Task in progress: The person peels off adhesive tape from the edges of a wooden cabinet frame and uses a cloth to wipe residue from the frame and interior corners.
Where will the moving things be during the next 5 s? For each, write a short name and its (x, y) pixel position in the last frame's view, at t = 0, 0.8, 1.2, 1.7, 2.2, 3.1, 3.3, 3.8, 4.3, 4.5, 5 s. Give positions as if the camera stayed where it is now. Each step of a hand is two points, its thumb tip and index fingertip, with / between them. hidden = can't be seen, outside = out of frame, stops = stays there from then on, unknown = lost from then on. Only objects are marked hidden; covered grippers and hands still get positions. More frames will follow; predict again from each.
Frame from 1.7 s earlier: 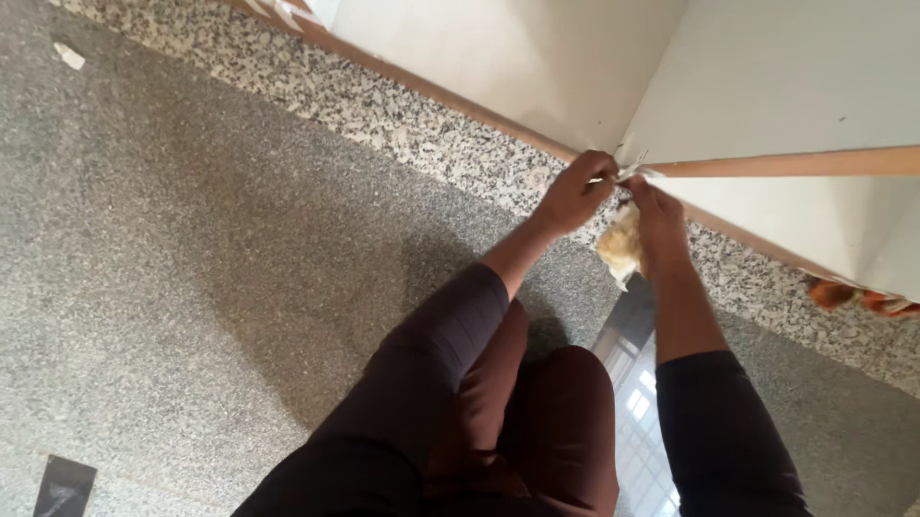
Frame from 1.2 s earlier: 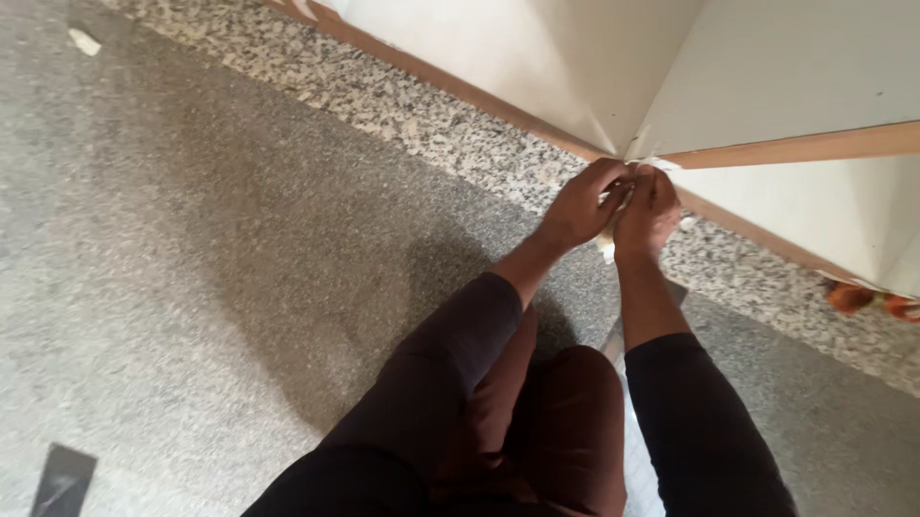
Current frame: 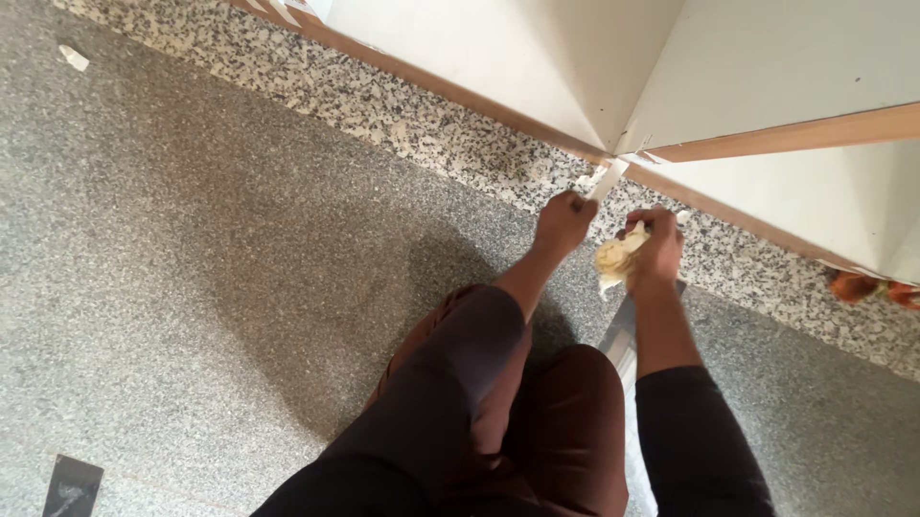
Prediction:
crumpled wad of masking tape: (618, 257) (602, 269) (611, 277) (613, 265) (596, 224) (611, 238) (647, 206) (671, 204) (653, 166) (651, 164) (610, 176)
left hand: (595, 204)/(586, 212) (576, 219)/(570, 217) (623, 110)/(624, 115) (619, 119)/(621, 120) (602, 175)/(598, 173) (573, 174)/(579, 168) (564, 195)/(566, 194) (507, 239)/(510, 239) (563, 271)/(562, 270) (565, 269)/(562, 269) (586, 249)/(585, 246)
right hand: (650, 215)/(635, 217) (582, 218)/(573, 229) (622, 235)/(608, 218) (635, 230)/(632, 229) (621, 163)/(603, 167) (641, 188)/(629, 188) (683, 159)/(673, 158) (721, 175)/(730, 147) (681, 103)/(670, 104) (678, 107)/(666, 110) (648, 163)/(635, 156)

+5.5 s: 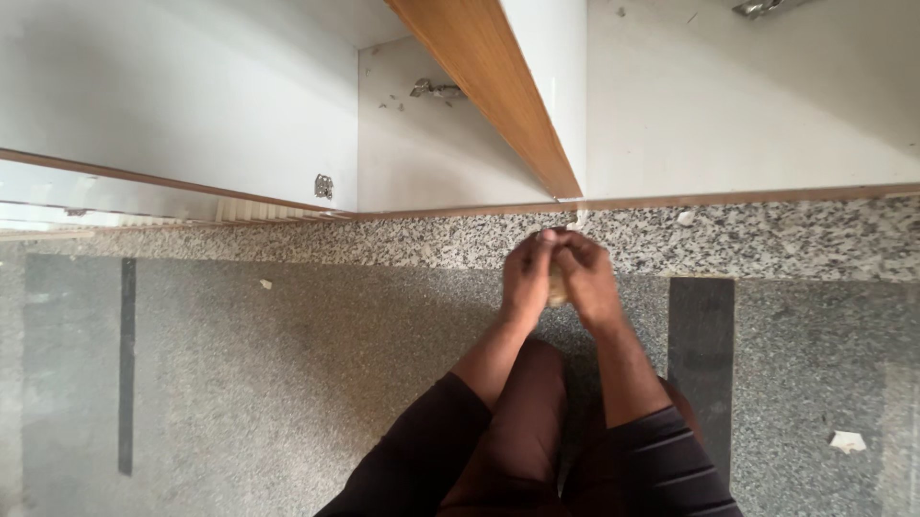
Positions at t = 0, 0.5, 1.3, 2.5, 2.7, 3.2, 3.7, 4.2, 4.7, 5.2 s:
crumpled wad of masking tape: (556, 283) (545, 300) (533, 307) (359, 366) (354, 374) (363, 385) (307, 299) (117, 183) (164, 180) (293, 243)
left hand: (549, 238)/(563, 240) (520, 260)/(537, 248) (517, 266)/(530, 252) (321, 348)/(337, 339) (323, 350)/(339, 347) (337, 358)/(351, 355) (261, 276)/(270, 270) (44, 133)/(54, 129) (105, 166)/(93, 154) (259, 212)/(262, 212)
right hand: (557, 247)/(546, 243) (585, 83)/(576, 74) (609, 132)/(596, 146) (170, 16)/(168, 7) outside outside/(116, 2) (66, 136)/(65, 141) (156, 220)/(131, 201) (396, 158)/(399, 164) (379, 199)/(392, 203)

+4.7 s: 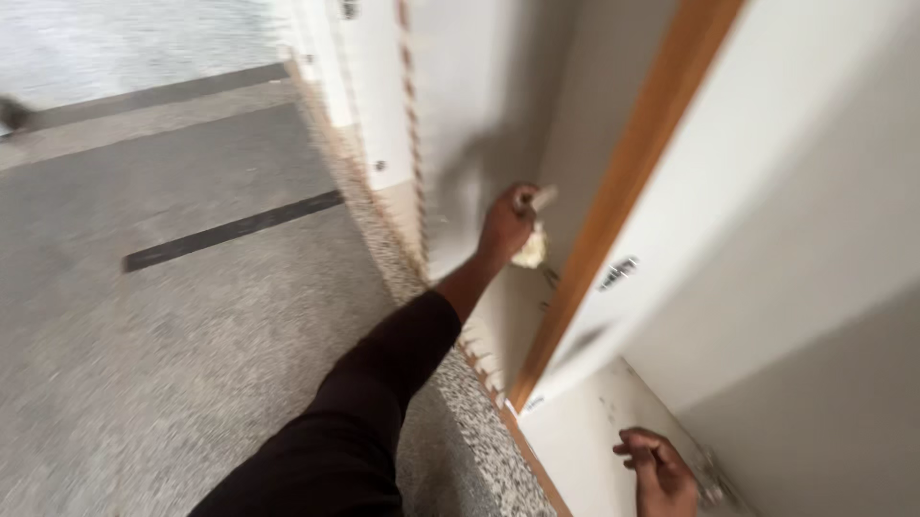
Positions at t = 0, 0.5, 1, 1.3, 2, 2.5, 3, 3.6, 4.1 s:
crumpled wad of masking tape: (530, 248) (478, 331) (566, 477) outside outside (618, 509) (609, 509) outside outside
left hand: (530, 209)/(535, 199) (497, 297)/(493, 294) (599, 460)/(600, 455) (646, 504)/(660, 509) outside (646, 494)/(655, 493) (634, 497)/(636, 500) (627, 508)/(624, 509) (659, 509)/(637, 511)
right hand: (639, 438)/(628, 436) (605, 441)/(592, 442) outside outside outside outside outside outside outside

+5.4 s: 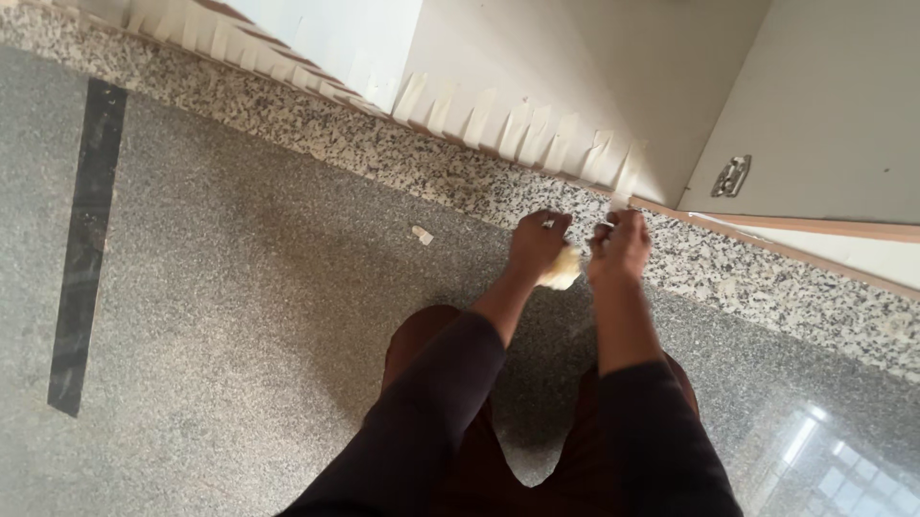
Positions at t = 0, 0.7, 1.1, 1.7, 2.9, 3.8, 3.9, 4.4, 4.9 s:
crumpled wad of masking tape: (562, 267) (613, 231) (596, 219) (582, 214) (573, 220) (586, 181) (592, 190) (595, 208) (593, 176)
bunch of masking tape strips: (607, 230) (659, 97) (644, 191) (678, 92) (616, 121) (661, 105) (657, 102) (581, 149) (663, 60)
left hand: (568, 217)/(565, 221) (591, 195)/(598, 191) (584, 183)/(585, 183) (551, 182)/(539, 169) (550, 169)/(561, 171) (545, 158)/(548, 145) (555, 160)/(560, 145) (574, 161)/(581, 160) (563, 158)/(546, 136)
right hand: (621, 212)/(619, 217) (716, 96)/(690, 108) (630, 191)/(638, 170) (707, 73)/(692, 76) (602, 113)/(594, 117) (622, 96)/(646, 98) (619, 99)/(639, 101) (578, 163)/(569, 125) (670, 43)/(656, 55)

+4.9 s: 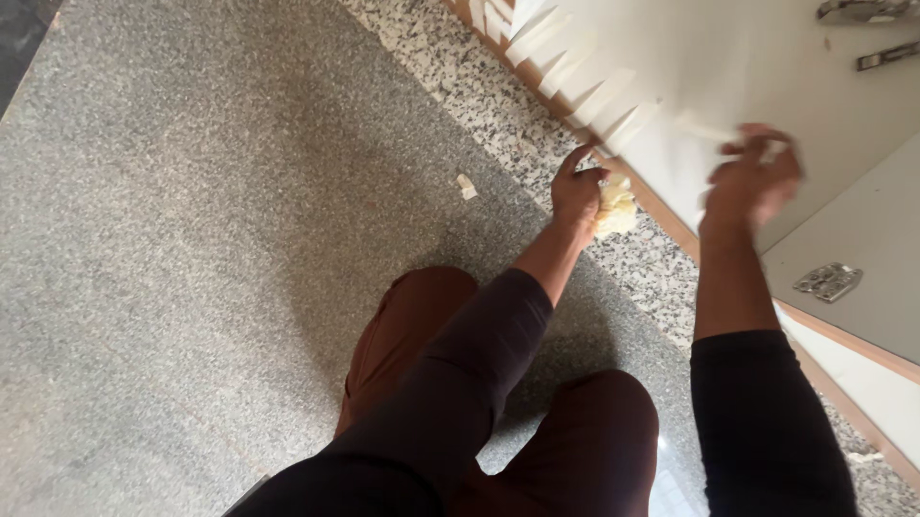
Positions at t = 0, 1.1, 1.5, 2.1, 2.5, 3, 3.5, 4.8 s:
crumpled wad of masking tape: (615, 205) (591, 216) (601, 190) (588, 216) (595, 164) (597, 162) (595, 159) (580, 150)
bunch of masking tape strips: (747, 144) (682, 130) (768, 138) (610, 151) (732, 95) (792, 157) (666, 197) (653, 191)
left hand: (600, 175)/(593, 145) (591, 159)/(596, 154) (584, 147)/(589, 137) (594, 157)/(598, 160) (566, 114)/(569, 99) (565, 124)/(568, 110) (586, 114)/(587, 117) (573, 96)/(575, 99)
right hand: (764, 133)/(745, 136) (680, 129)/(686, 116) (785, 116)/(791, 92) (602, 165)/(608, 129) (735, 81)/(738, 78) (832, 114)/(822, 108) (662, 131)/(660, 114) (653, 132)/(657, 109)

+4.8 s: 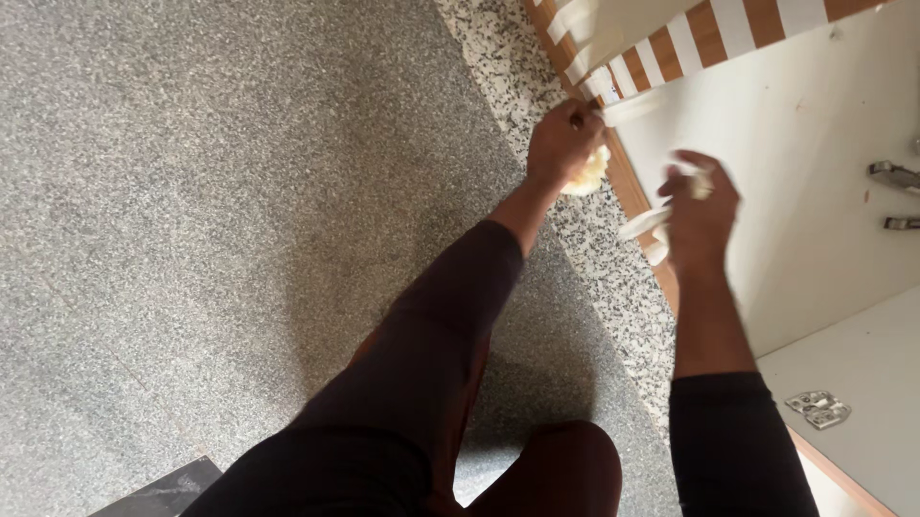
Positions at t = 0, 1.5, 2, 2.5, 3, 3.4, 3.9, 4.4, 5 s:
crumpled wad of masking tape: (588, 171) (548, 178) (555, 251) (638, 240) (629, 186) (613, 270) (632, 320) (656, 431) (606, 437)
strip of masking tape: (632, 109) (545, 115) hidden hidden hidden hidden hidden hidden hidden
strip of masking tape: hidden hidden hidden hidden hidden (753, 9) (686, 163) (664, 284) (651, 367)
left hand: (596, 119)/(595, 123) (526, 135)/(523, 141) (563, 188)/(575, 195) (560, 119)/(572, 121) (569, 133)/(579, 137) (624, 148)/(604, 151) (654, 113)/(629, 125) (673, 224)/(695, 242) (704, 359)/(674, 350)
right hand: (667, 171)/(674, 151) (673, 181)/(662, 199) (572, 201)/(565, 185) (694, 175)/(665, 192) (665, 101)/(671, 103) (646, 210)/(642, 196) (676, 268)/(677, 266) (710, 383)/(692, 386) (665, 402)/(655, 393)

